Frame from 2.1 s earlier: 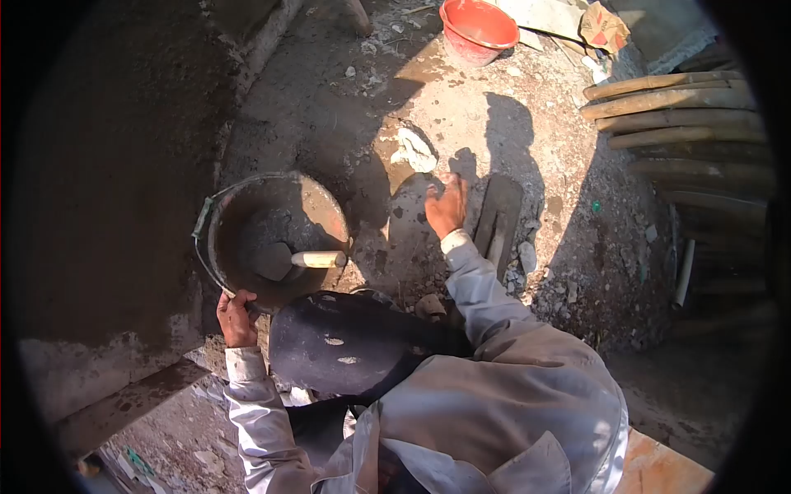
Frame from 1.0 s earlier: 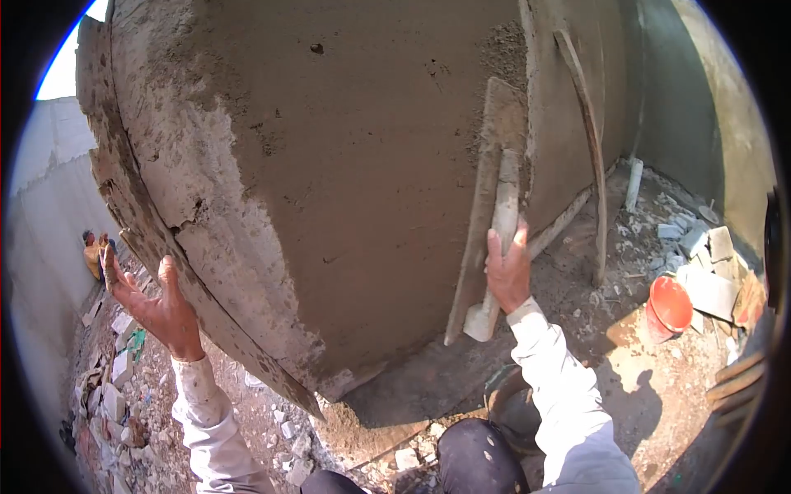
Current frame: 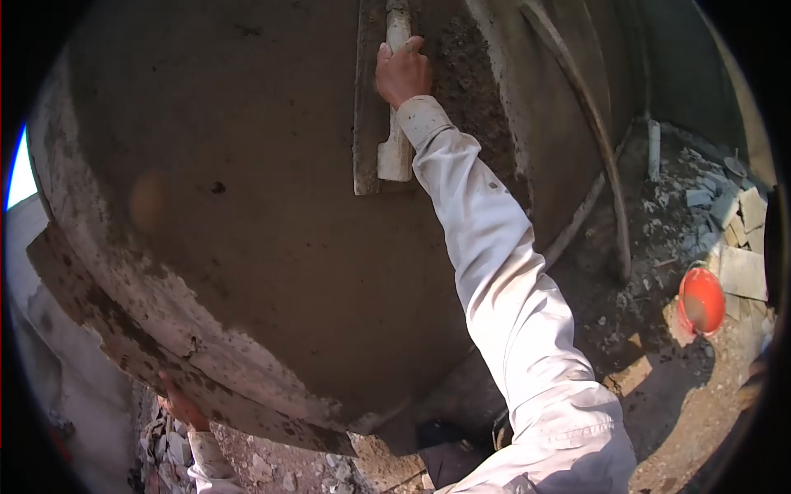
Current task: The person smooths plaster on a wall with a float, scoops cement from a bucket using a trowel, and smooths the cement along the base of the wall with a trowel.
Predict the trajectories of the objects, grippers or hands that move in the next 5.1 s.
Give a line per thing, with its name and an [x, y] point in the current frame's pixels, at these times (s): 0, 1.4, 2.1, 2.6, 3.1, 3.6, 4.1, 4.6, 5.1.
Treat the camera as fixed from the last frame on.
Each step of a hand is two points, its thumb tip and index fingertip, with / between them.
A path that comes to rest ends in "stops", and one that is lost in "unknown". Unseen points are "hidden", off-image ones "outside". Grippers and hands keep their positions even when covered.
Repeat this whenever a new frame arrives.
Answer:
long plastering float with wooden handle: [386, 93] [396, 92] [386, 72] [417, 125] [412, 126] [407, 133] [451, 198] [387, 166] [461, 231]
right hand: [385, 48]/[415, 46] [416, 40]/[443, 45] outside/[439, 1] [436, 85]/[459, 88] [450, 66]/[470, 70] [433, 56]/[452, 58] [468, 180]/[481, 183] [399, 95]/[420, 84] [478, 213]/[489, 216]

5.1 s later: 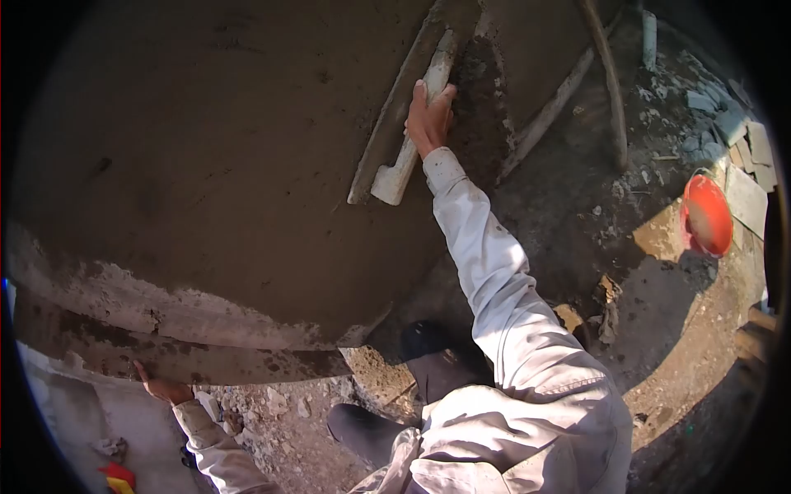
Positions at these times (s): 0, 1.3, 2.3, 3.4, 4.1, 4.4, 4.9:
long plastering float with wooden handle: [405, 109] [283, 179] [434, 219] [389, 85] [403, 125] [393, 121] [420, 170]
right hand: [421, 84]/[438, 87] [286, 242]/[308, 226] [429, 228]/[428, 230] [389, 3]/[401, 12] [422, 112]/[430, 116] [421, 63]/[436, 61] [438, 175]/[441, 178]

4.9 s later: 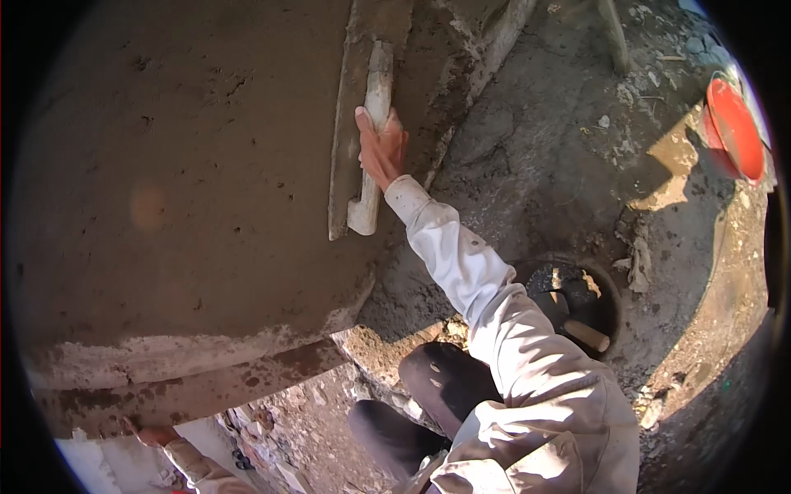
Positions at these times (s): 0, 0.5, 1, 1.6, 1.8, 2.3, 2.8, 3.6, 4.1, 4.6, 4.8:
long plastering float with wooden handle: [368, 111] [414, 128] [413, 137] [289, 115] [112, 118] [223, 175] [413, 378] stops
cement-coated bucket with wire handle: [569, 306] [569, 306] [569, 306] [569, 306] [569, 306] [569, 306] [569, 306] [570, 296] [437, 322] [439, 335] [440, 333]
metal trowel with wooden handle: [572, 325] [572, 325] [572, 325] [572, 325] [572, 325] [572, 325] [572, 325] [564, 305] [477, 319] [477, 319] [472, 351]
left hand: [127, 419]/[125, 408] [127, 417]/[127, 407] [126, 418]/[124, 410] [133, 421]/[128, 408] [137, 420]/[129, 407] [126, 418]/[128, 408] [276, 414]/[260, 403] [504, 343]/[500, 334] [413, 365]/[399, 348] [421, 373]/[410, 372] [419, 370]/[408, 369]
right hand: [362, 110]/[374, 113] [432, 91]/[431, 107] [423, 118]/[425, 134] [274, 124]/[295, 124] [97, 157]/[119, 132] [202, 169]/[238, 152] [447, 361]/[450, 354] [554, 343]/[563, 328] [469, 350]/[477, 340] [476, 347]/[487, 338] [473, 345]/[470, 349]

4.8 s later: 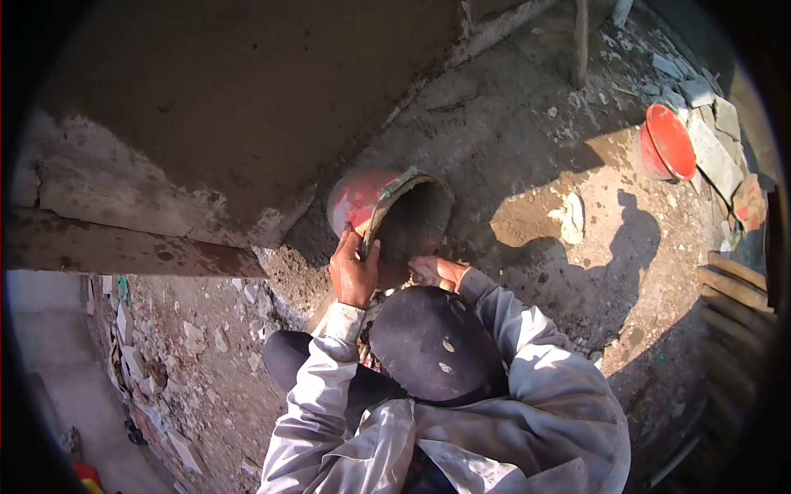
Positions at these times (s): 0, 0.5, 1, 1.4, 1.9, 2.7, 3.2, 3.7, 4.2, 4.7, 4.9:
cement-coated bucket with wire handle: [391, 226] [381, 206] [377, 203] [385, 204] [381, 199] [373, 200] [387, 207] [375, 199] [387, 210] [374, 205] [365, 204]
metal trowel with wooden handle: [413, 268] [485, 163] [651, 81] [429, 201] [430, 206] [446, 171] [423, 208] [561, 86] [421, 214] [398, 228] [452, 149]
left hand: [374, 244]/[360, 245] [348, 225]/[340, 224] [340, 218]/[335, 215] [356, 221]/[351, 216] [355, 215]/[351, 214] [342, 218]/[336, 213] [370, 224]/[362, 224] [347, 216]/[341, 214] [380, 235]/[372, 232] [345, 231]/[344, 232] [333, 233]/[331, 230]
right hand: [416, 259]/[411, 264] [513, 202]/[489, 193] [601, 44]/[619, 53] [445, 227]/[444, 218] [460, 230]/[445, 228] [466, 181]/[461, 168] [467, 233]/[452, 234] [522, 80]/[536, 81] [426, 243]/[428, 235] [433, 247]/[421, 250] [486, 192]/[470, 187]

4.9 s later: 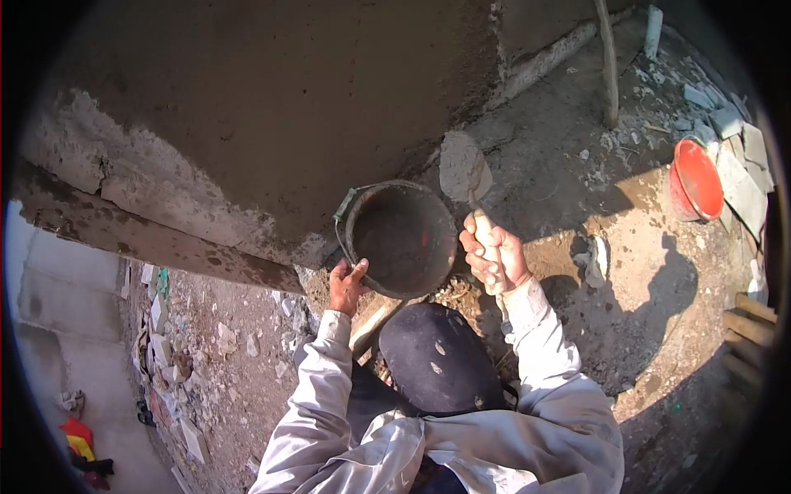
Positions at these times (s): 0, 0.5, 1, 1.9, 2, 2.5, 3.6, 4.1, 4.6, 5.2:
long plastering float with wooden handle: [371, 326] [371, 326] [371, 326] [358, 333] [366, 329] [415, 301] outside [415, 5] [430, 50] [436, 82]
cement-coated bucket with wire handle: [399, 238] [400, 237] [480, 226] [563, 263] stops
metal trowel with wooden handle: [471, 195] [608, 33] [514, 245] [555, 309] stops
left hand: [365, 262]/[364, 259] [368, 262]/[365, 260] [430, 239]/[432, 230] [256, 350]/[264, 346] [264, 351]/[271, 354] [273, 370]/[276, 372] [122, 237]/[123, 241] [121, 238]/[123, 241] [122, 244]/[122, 244] [122, 244]/[119, 244]
right hand: [492, 236]/[479, 230] [560, 22]/[577, 23] [555, 272]/[546, 256] [377, 326]/[371, 318] [381, 323]/[378, 316] [401, 301]/[424, 295] outside outside/[440, 1] [445, 38]/[445, 50] [453, 66]/[460, 78]

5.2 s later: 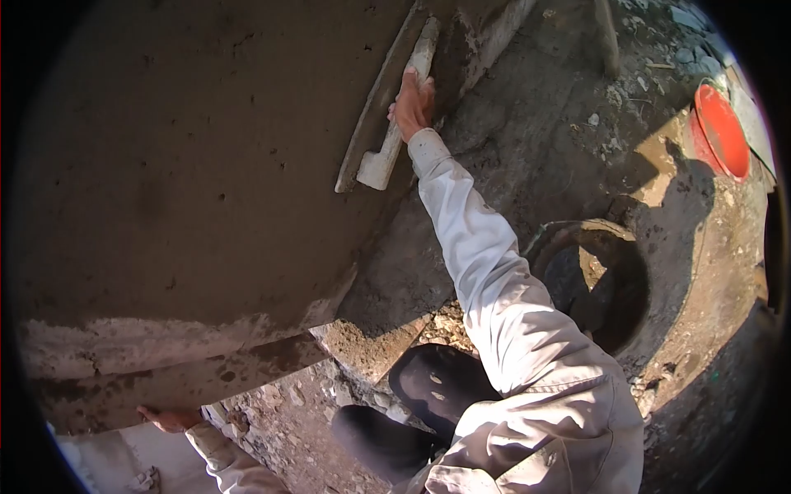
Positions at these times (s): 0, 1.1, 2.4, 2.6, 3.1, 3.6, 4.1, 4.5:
long plastering float with wooden handle: [389, 99] [377, 198] [600, 404] stops
metal trowel with wooden handle: [590, 342] [590, 342] [590, 342] [587, 370] [370, 316] [354, 301] [335, 339] [338, 322]
left hand: [143, 407]/[139, 400] [139, 405]/[141, 396] [313, 415]/[306, 403] [307, 418]/[300, 406] [287, 437]/[282, 426] [302, 445]/[302, 436] stops
right hand: [406, 65]/[421, 74] [398, 190]/[396, 194] [577, 350]/[589, 356] [576, 386]/[577, 377] [365, 323]/[369, 330] [344, 304]/[343, 306] [325, 323]/[327, 324] [325, 323]/[332, 318]

